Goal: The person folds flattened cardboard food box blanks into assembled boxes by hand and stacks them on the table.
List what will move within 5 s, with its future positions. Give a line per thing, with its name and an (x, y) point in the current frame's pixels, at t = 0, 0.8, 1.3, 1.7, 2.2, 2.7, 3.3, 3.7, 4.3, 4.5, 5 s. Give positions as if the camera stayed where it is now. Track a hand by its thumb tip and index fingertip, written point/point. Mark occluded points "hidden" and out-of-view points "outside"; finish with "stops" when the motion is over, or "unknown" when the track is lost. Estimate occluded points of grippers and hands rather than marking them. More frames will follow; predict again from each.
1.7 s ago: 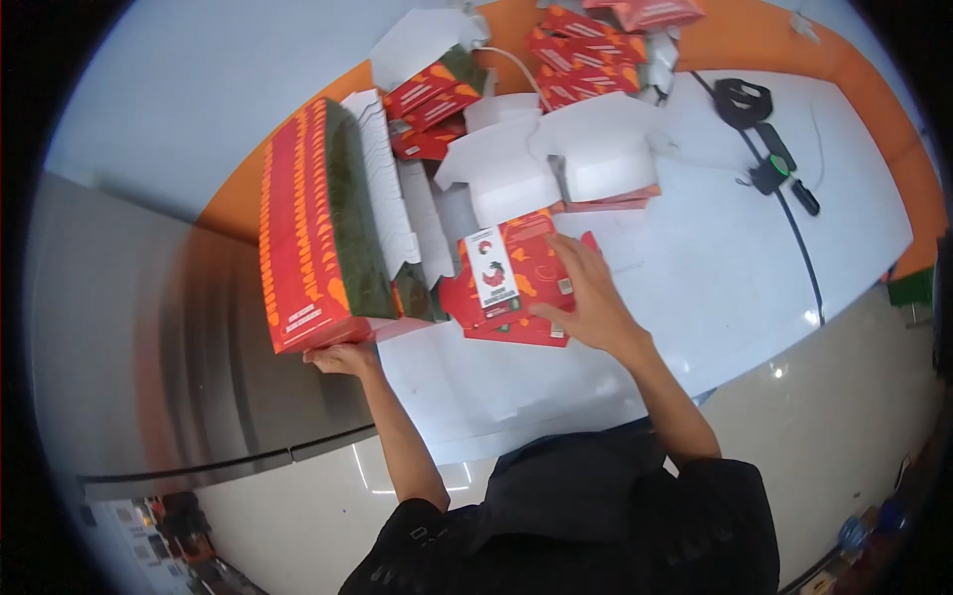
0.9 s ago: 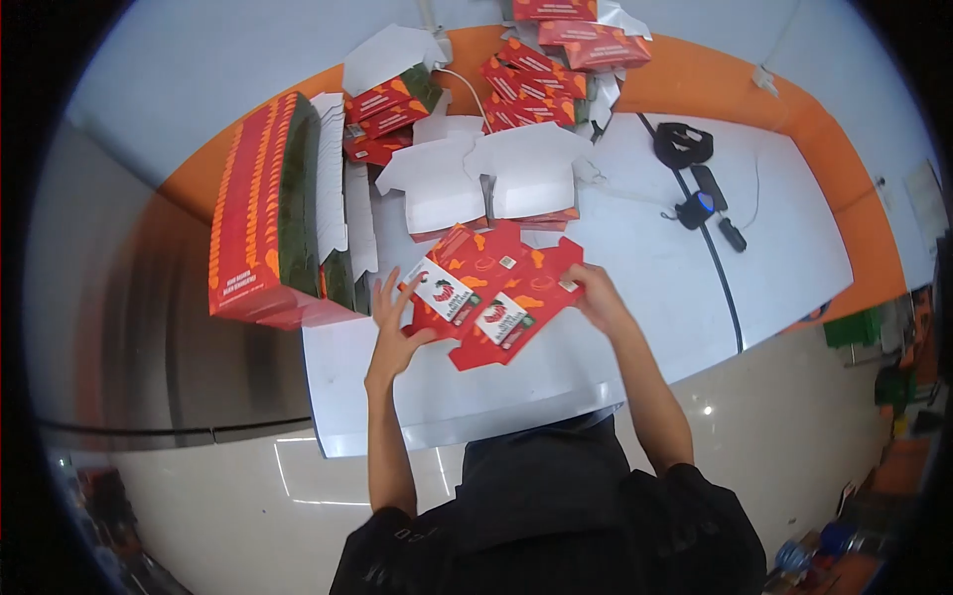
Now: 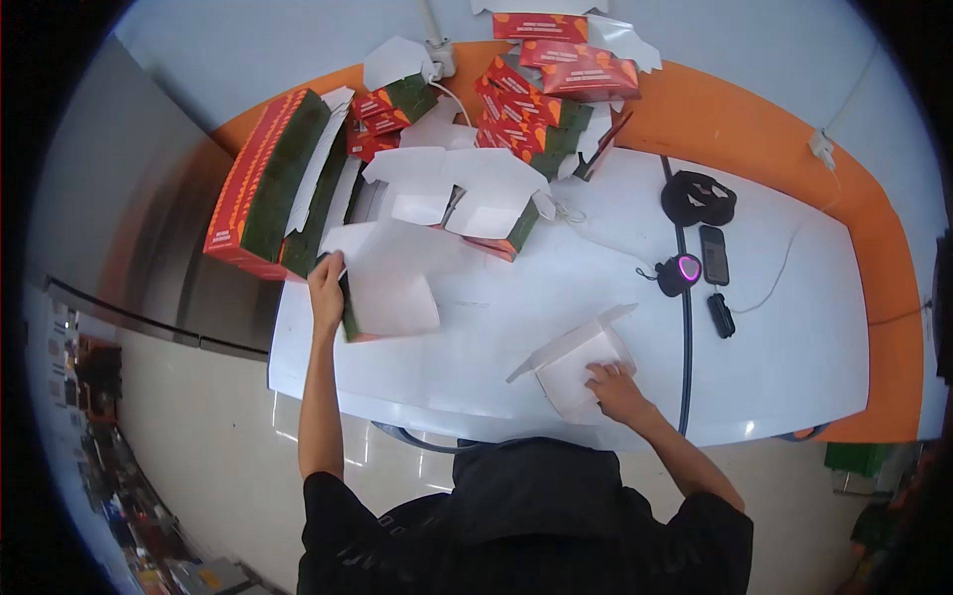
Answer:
red cardboard food box: (387, 280) (470, 356) (487, 358) (486, 365) (512, 369) (519, 384) (494, 349) (489, 337) (527, 355) (529, 352) (533, 361)
red cardboard food box: (578, 367) (549, 344) (531, 343) (536, 345) (554, 354) (568, 362) (539, 339) (534, 330) (531, 331) (532, 327) (536, 338)
left hand: (341, 255)/(351, 268) (461, 326)/(455, 305) (474, 327)/(459, 307) (477, 364)/(451, 321) (526, 403)/(487, 341) (488, 329)/(500, 319) (497, 367)/(515, 363) (497, 355)/(517, 351) (464, 340)/(454, 306) (481, 332)/(481, 301) (495, 336)/(498, 329)
right hand: (594, 405)/(588, 384) (511, 345)/(516, 338) (497, 346)/(499, 347) (533, 395)/(517, 373) (555, 341)/(545, 325) (566, 334)/(545, 303) (574, 371)/(561, 365) (553, 381)/(548, 366) (569, 366)/(565, 333) (571, 380)/(586, 313) (562, 382)/(570, 333)

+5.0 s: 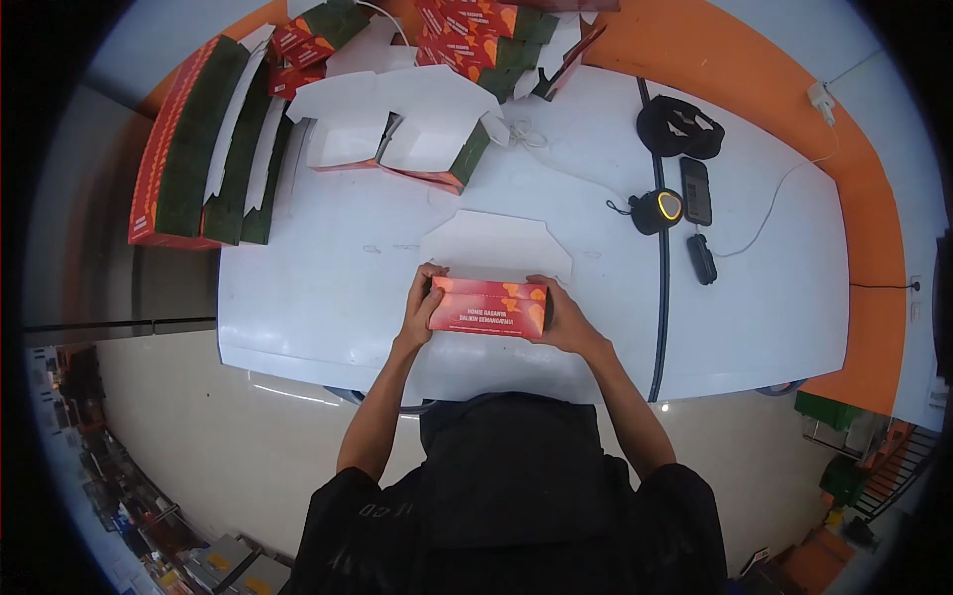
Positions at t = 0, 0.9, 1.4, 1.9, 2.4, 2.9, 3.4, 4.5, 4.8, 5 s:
red cardboard food box: (487, 314) (490, 317) (494, 318) (498, 324) (498, 325) (425, 308) (410, 293) (415, 308) (434, 310) (439, 310)
red cardboard food box: (490, 286) (492, 289) (494, 291) (497, 296) (495, 297) (444, 286) (436, 285) hidden hidden hidden
red cardboard food box: (436, 134) (436, 134) (436, 134) (436, 134) (436, 134) (436, 134) (432, 121) (484, 284) (481, 295) (484, 296)
left hand: (440, 289)/(445, 279) (439, 291)/(445, 284) (445, 288)/(444, 302) (440, 281)/(446, 305) (412, 291)/(442, 313) (401, 282)/(376, 253) (450, 300)/(413, 266) (426, 283)/(416, 250) (427, 284)/(418, 252) (433, 276)/(423, 244)
right hand: (521, 336)/(530, 279) (524, 345)/(531, 275) (526, 342)/(536, 281) (538, 297)/(542, 300) (542, 288)/(547, 297) (490, 289)/(490, 281) (443, 168)/(443, 156) (453, 312)/(447, 305) (477, 286)/(461, 281) (468, 250)/(461, 227)

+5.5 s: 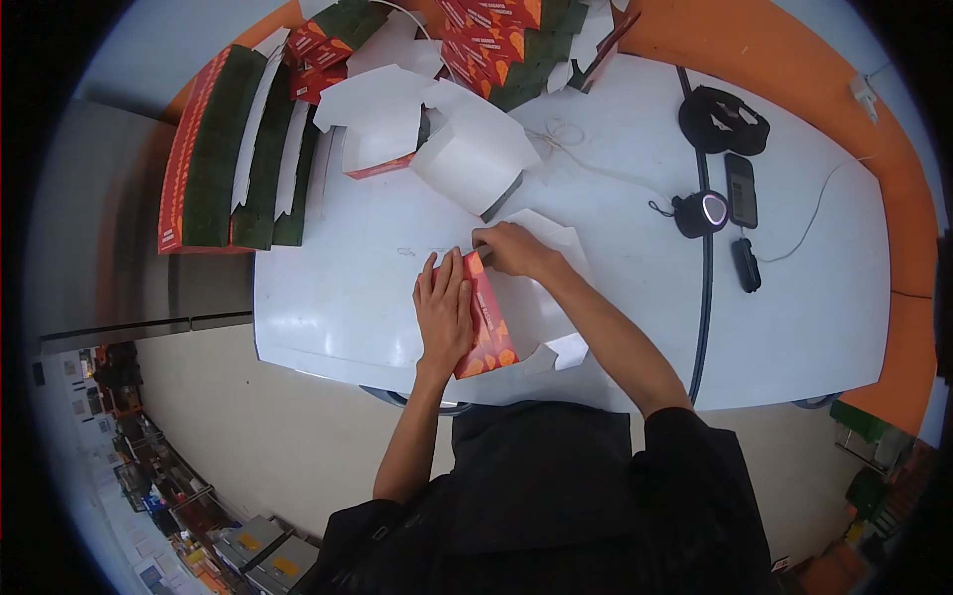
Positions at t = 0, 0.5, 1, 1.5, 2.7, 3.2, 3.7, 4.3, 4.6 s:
red cardboard food box: (474, 318) (474, 320) (475, 323) (478, 325) (483, 321) (501, 358) stops
red cardboard food box: (517, 300) (519, 299) (522, 297) (521, 302) (513, 291) (498, 315) stops
left hand: (466, 283)/(456, 250) (470, 285)/(460, 253) (468, 286)/(457, 255) (468, 286)/(459, 254) (452, 292)/(428, 263) (452, 335)/(442, 293) (454, 331)/(460, 324) stops
right hand: (491, 258)/(484, 248) (477, 257)/(470, 248) (544, 351)/(526, 332) (525, 353)/(520, 349) (521, 359)/(529, 312) (538, 376)/(547, 296) (547, 333)/(547, 300) (548, 314)/(551, 313) (547, 315)/(551, 312)

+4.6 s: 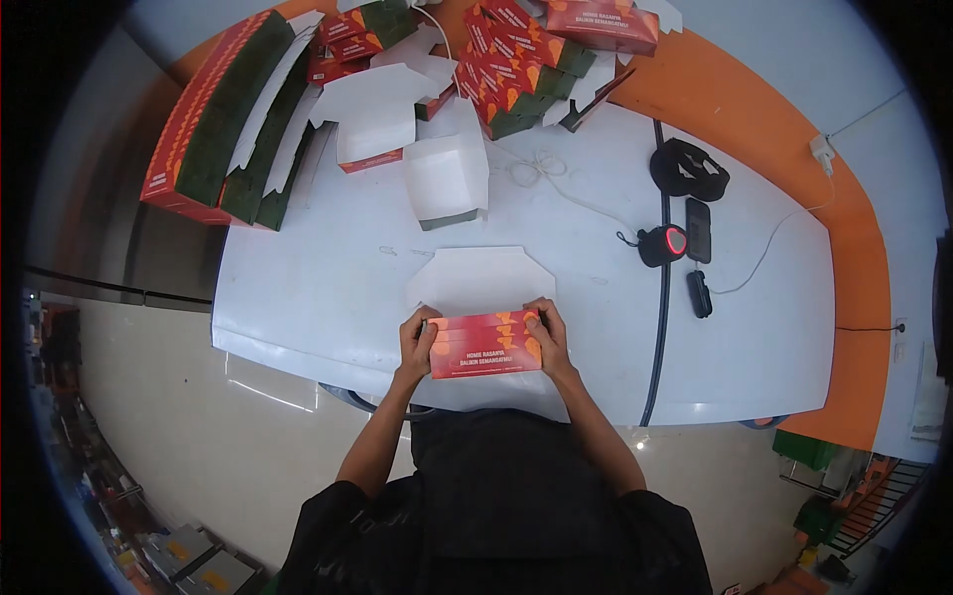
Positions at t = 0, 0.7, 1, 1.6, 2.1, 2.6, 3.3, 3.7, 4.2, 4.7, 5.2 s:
red cardboard food box: (485, 357) (449, 361) (447, 347) (445, 339) (453, 322) (441, 321) (441, 311) (436, 309) (438, 310) (447, 308) (446, 308)
red cardboard food box: (482, 314) (468, 333) (475, 319) (495, 327) hidden hidden hidden hidden hidden hidden hidden
red cardboard food box: (447, 173) (447, 173) (446, 169) (591, 253) (552, 312) (524, 291) (516, 283) (529, 277) (521, 287) (514, 302) (512, 304)
left hand: (433, 322)/(440, 325) (450, 348)/(415, 310) (487, 354)/(451, 307) (478, 332)/(460, 288) (475, 310)/(466, 271) (468, 305)/(458, 269) (457, 287)/(439, 254) (461, 287)/(445, 256) (467, 287)/(454, 254) (468, 285)/(464, 253) (469, 284)/(461, 253)
right hand: (526, 318)/(528, 317) (485, 243)/(493, 235) (395, 220)/(426, 175) (535, 299)/(540, 287) (499, 338)/(512, 311) (476, 321)/(483, 315) (498, 298)/(503, 287) (490, 300)/(496, 291) (481, 301)/(473, 305) (481, 262)/(477, 245) (469, 265)/(468, 252)

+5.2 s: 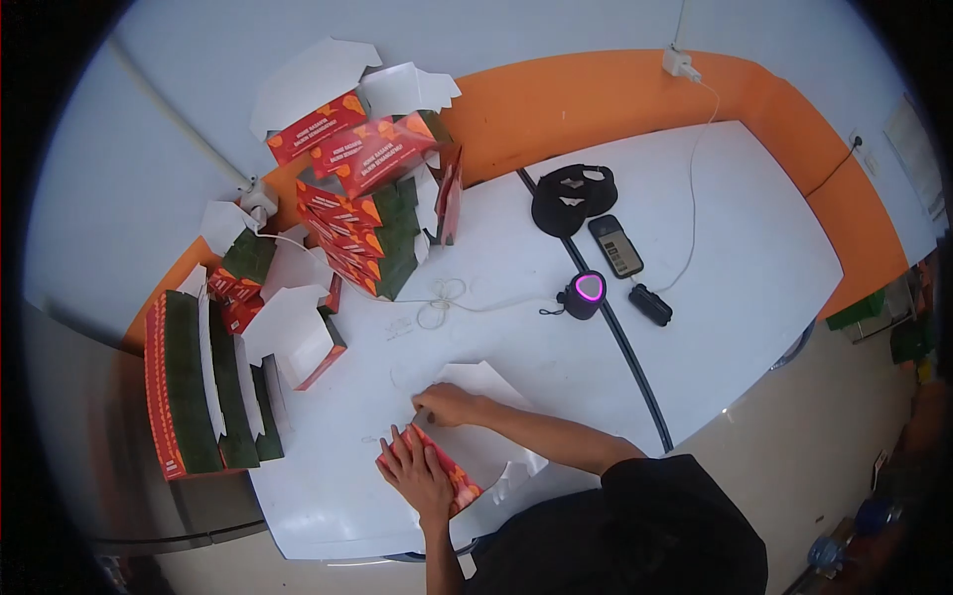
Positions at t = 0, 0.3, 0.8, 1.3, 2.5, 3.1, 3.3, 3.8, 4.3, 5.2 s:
red cardboard food box: (421, 476) (424, 474) (424, 473) (425, 472) (480, 480) (480, 481) (477, 483) (478, 484) (475, 484) (446, 474)
red cardboard food box: hidden hidden hidden hidden (469, 463) (470, 463) (467, 465) (469, 466) (464, 464) (442, 458)
red cardboard food box: hidden hidden hidden hidden (463, 455) (465, 454) (462, 455) (464, 455) (458, 454) (439, 447)
red cardboard food box: (475, 440) (471, 442) (461, 438) (464, 441) (455, 441) (456, 440) (453, 441) (456, 441) (451, 440) (432, 432)
left hand: (428, 449)/(409, 427) (427, 448)/(410, 427) (427, 446)/(403, 426) (427, 445)/(405, 426) (401, 447)/(428, 467) (401, 454)/(427, 461) (404, 465)/(424, 456) (416, 460)/(428, 459) (410, 471)/(408, 447) (395, 465)/(392, 447)
right hand: (432, 421)/(424, 411) (420, 426)/(415, 411) (480, 448)/(457, 441) (497, 472)/(492, 469) (491, 433)/(488, 421) (491, 434)/(493, 419) (491, 428)/(489, 410) (484, 445)/(489, 409) (487, 440)/(489, 410) (466, 450)/(481, 416)

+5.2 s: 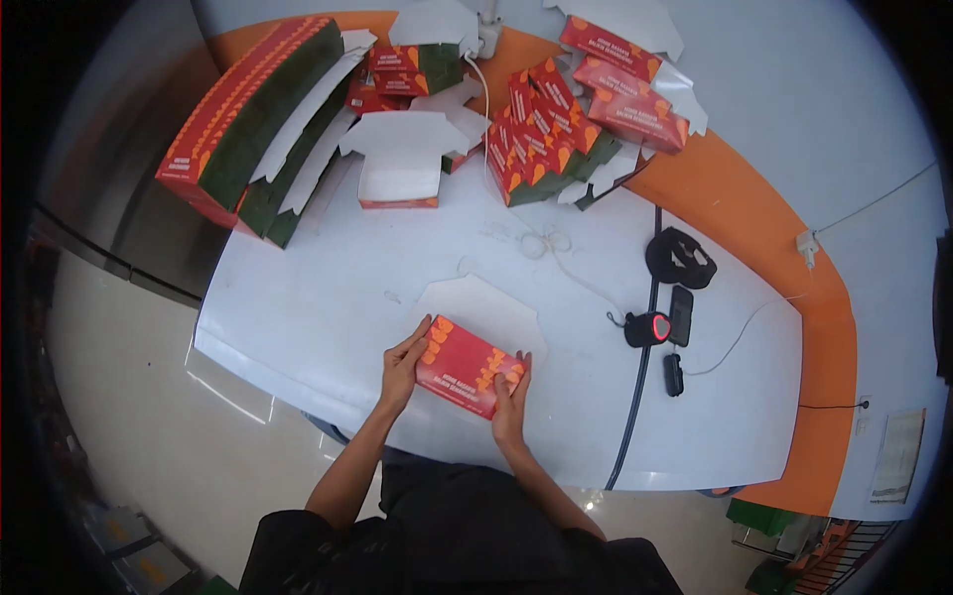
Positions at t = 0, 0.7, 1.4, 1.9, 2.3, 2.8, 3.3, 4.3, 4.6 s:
red cardboard food box: (462, 381) (349, 309) (379, 309) (430, 344) (430, 363) (430, 371) (432, 368) (435, 332) (435, 331)
red cardboard food box: (481, 336) (392, 302) (422, 311) hidden hidden hidden hidden hidden hidden
red cardboard food box: (401, 162) (402, 166) (502, 330) (516, 369) (500, 383) (485, 384) (488, 380) (474, 332) (472, 330)
left hand: (425, 339)/(428, 321) (398, 318)/(380, 276) (419, 320)/(417, 283) (467, 358)/(469, 319) (469, 360)/(470, 329) (468, 351)/(475, 320) (473, 348)/(480, 319) (455, 297)/(453, 271) (453, 293)/(450, 269)
right hand: (501, 373)/(525, 354) (407, 216)/(407, 179) (454, 332)/(458, 322) (477, 372)/(474, 367) (487, 381)/(472, 373) (487, 341)/(487, 335) (482, 338)/(485, 324) (482, 378)/(475, 375) (463, 391)/(465, 379)

